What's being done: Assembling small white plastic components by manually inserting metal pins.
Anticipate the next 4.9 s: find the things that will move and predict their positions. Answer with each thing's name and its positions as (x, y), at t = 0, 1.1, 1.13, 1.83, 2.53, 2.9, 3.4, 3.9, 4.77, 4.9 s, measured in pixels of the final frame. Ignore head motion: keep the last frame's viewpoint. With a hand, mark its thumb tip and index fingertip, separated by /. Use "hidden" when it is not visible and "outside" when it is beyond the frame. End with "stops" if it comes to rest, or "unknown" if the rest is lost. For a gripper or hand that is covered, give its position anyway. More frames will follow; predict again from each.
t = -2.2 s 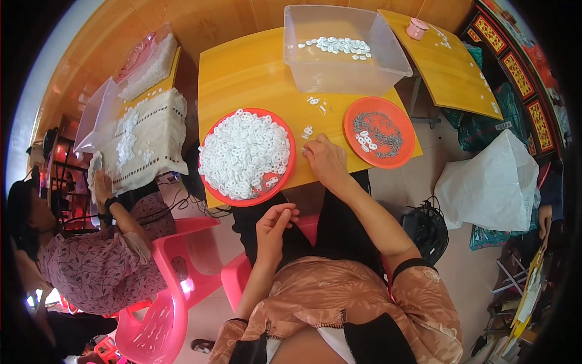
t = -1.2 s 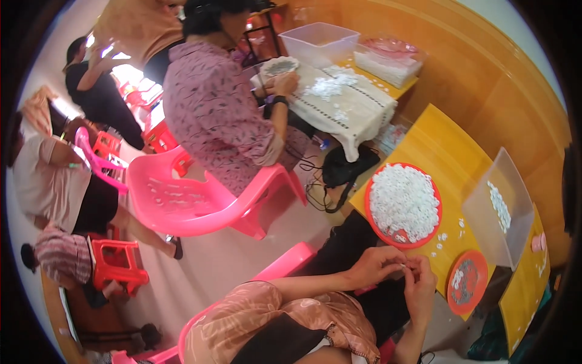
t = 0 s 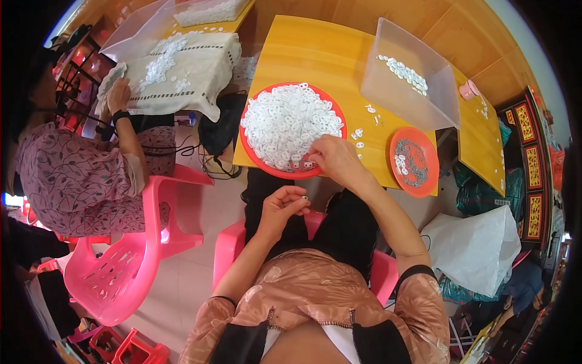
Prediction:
small white plastic insert: (306, 197) (305, 194) (305, 193) (298, 214) (311, 240) (311, 240) (312, 238) (336, 230) (324, 227) (323, 227)
left hand: (303, 200)/(305, 194) (303, 197)/(305, 188) (304, 197)/(306, 188) (296, 219)/(297, 205) (309, 245)/(308, 234) (309, 244)/(307, 232) (313, 241)/(312, 233) (330, 236)/(328, 231) (330, 233)/(328, 228) (319, 227)/(318, 222)
right hand: (315, 158)/(316, 156) (312, 157)/(317, 156) (312, 157)/(317, 155) (323, 209)/(321, 201) (329, 251)/(329, 241) (329, 250)/(328, 237) (331, 242)/(332, 233) (344, 226)/(347, 223) (344, 223)/(343, 222) (335, 227)/(334, 226)

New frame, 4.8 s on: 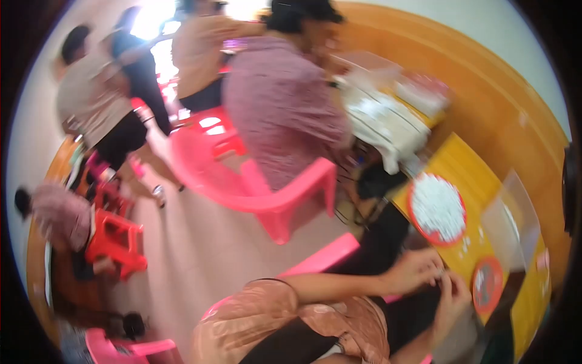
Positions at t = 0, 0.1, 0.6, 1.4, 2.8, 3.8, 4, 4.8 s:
small white plastic insert: (431, 272) (430, 271) (421, 260) (410, 240) (407, 244) (405, 245) (404, 243) (403, 239)
small metal spring pin: hidden hidden (422, 261) (412, 242) hidden hidden hidden hidden
white plastic two-hole shell: hidden hidden hidden (428, 227) (411, 243) stops
left hand: (439, 272)/(438, 269) (429, 269)/(429, 267) (418, 261)/(418, 259) (409, 239)/(409, 238) (406, 244)/(406, 241) (407, 247)/(414, 242) (405, 244)/(412, 240) (401, 243)/(407, 234)
right hand: (447, 274)/(445, 274) (438, 275)/(436, 276) (425, 263)/(424, 262) (429, 228)/(433, 228) (412, 247)/(415, 241) (415, 249)/(423, 259) (416, 246)/(418, 250) (413, 247)/(406, 244)

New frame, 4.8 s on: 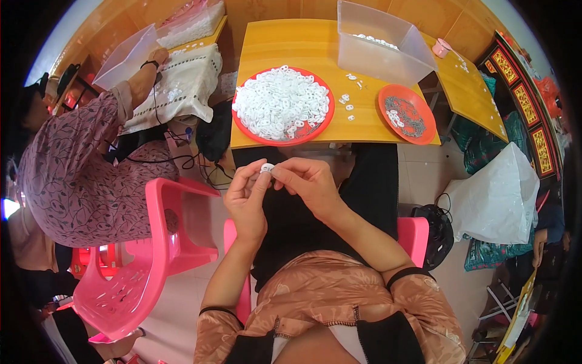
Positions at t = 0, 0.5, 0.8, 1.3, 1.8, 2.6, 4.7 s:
small white plastic insert: (265, 171) (274, 170) (274, 170) (276, 169) (280, 177) (272, 175) hidden
white plastic two-hole shell: (268, 167) (278, 166) (278, 165) (280, 163) (282, 170) (274, 172) hidden
left hand: (267, 175)/(263, 161) (273, 172)/(270, 162) (272, 173)/(271, 166) (275, 173)/(270, 165) (284, 178)/(282, 156) (270, 177)/(273, 159) (270, 165)/(275, 155)
right hand: (279, 170)/(270, 173) (291, 168)/(283, 169) (291, 169)/(285, 172) (292, 167)/(284, 167) (295, 171)/(287, 175) (282, 182)/(283, 169) (355, 68)/(353, 73)

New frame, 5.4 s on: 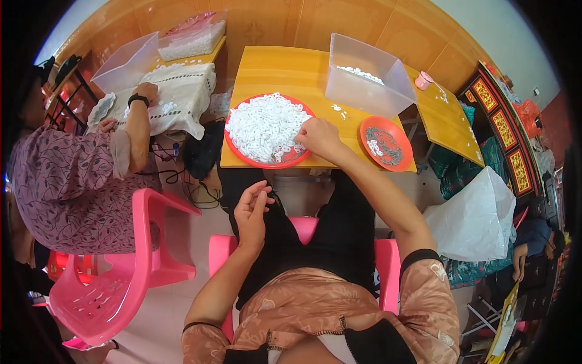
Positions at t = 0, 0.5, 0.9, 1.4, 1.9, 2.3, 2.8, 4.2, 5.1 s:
small white plastic insert: hidden hidden (332, 146) (331, 168) (289, 204) (292, 208) (285, 199) hidden hidden
left hand: (264, 192)/(265, 182) (263, 193)/(264, 184) (265, 195)/(266, 186) (276, 199)/(279, 192) (286, 205)/(295, 208) (287, 204)/(293, 205) (281, 199)/(285, 200) (281, 181)/(282, 177) (284, 170)/(289, 174)
right hand: (302, 138)/(305, 137) (295, 138)/(297, 140) (334, 140)/(334, 140) (332, 173)/(332, 168) (298, 210)/(297, 205) (298, 210)/(300, 199) (298, 153)/(302, 150) (288, 179)/(293, 185) (295, 157)/(295, 157)

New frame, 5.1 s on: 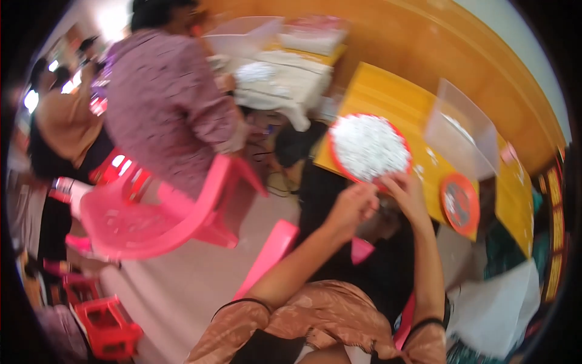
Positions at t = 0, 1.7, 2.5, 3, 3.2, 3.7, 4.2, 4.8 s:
small white plastic insert: hidden hidden (377, 206) (390, 205) stops
left hand: (372, 188)/(375, 193) (390, 201)/(394, 194) (377, 196)/(378, 187) (389, 210)/(392, 203) (384, 203)/(387, 196) stops
right hand: (384, 182)/(383, 181) (427, 212)/(423, 211) (381, 217)/(375, 207) (388, 213)/(382, 205) (388, 214)/(384, 206) (396, 214)/(401, 203) (391, 214)/(398, 198) (392, 213)/(403, 209)

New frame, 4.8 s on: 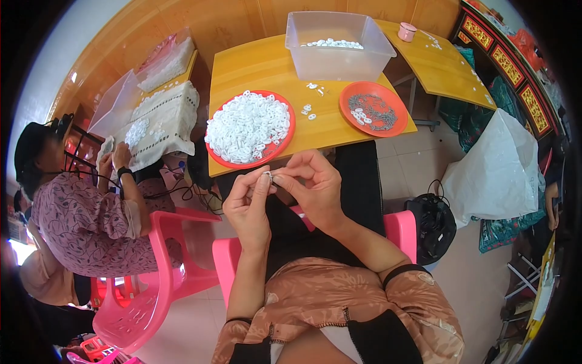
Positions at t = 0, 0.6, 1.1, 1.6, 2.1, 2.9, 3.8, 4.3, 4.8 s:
small white plastic insert: (268, 175) (267, 173) (275, 173) (224, 165) (236, 162) (272, 172) (276, 175) (283, 188) (274, 182)
white plastic two-hole shell: hidden hidden hidden hidden (269, 139) (282, 168) (281, 171) (286, 183) (276, 179)
left hand: (267, 177)/(265, 166) (264, 175)/(264, 165) (276, 177)/(274, 167) (222, 169)/(222, 160) (233, 166)/(235, 159) (269, 174)/(269, 166) (274, 177)/(272, 170) (284, 189)/(293, 170) (273, 183)/(278, 164)
right hand: (279, 179)/(288, 167) (280, 177)/(280, 169) (285, 175)/(285, 171) (267, 135)/(269, 128) (268, 137)/(267, 140) (290, 165)/(281, 166) (288, 176)/(286, 174) (292, 185)/(289, 184) (283, 183)/(277, 187)

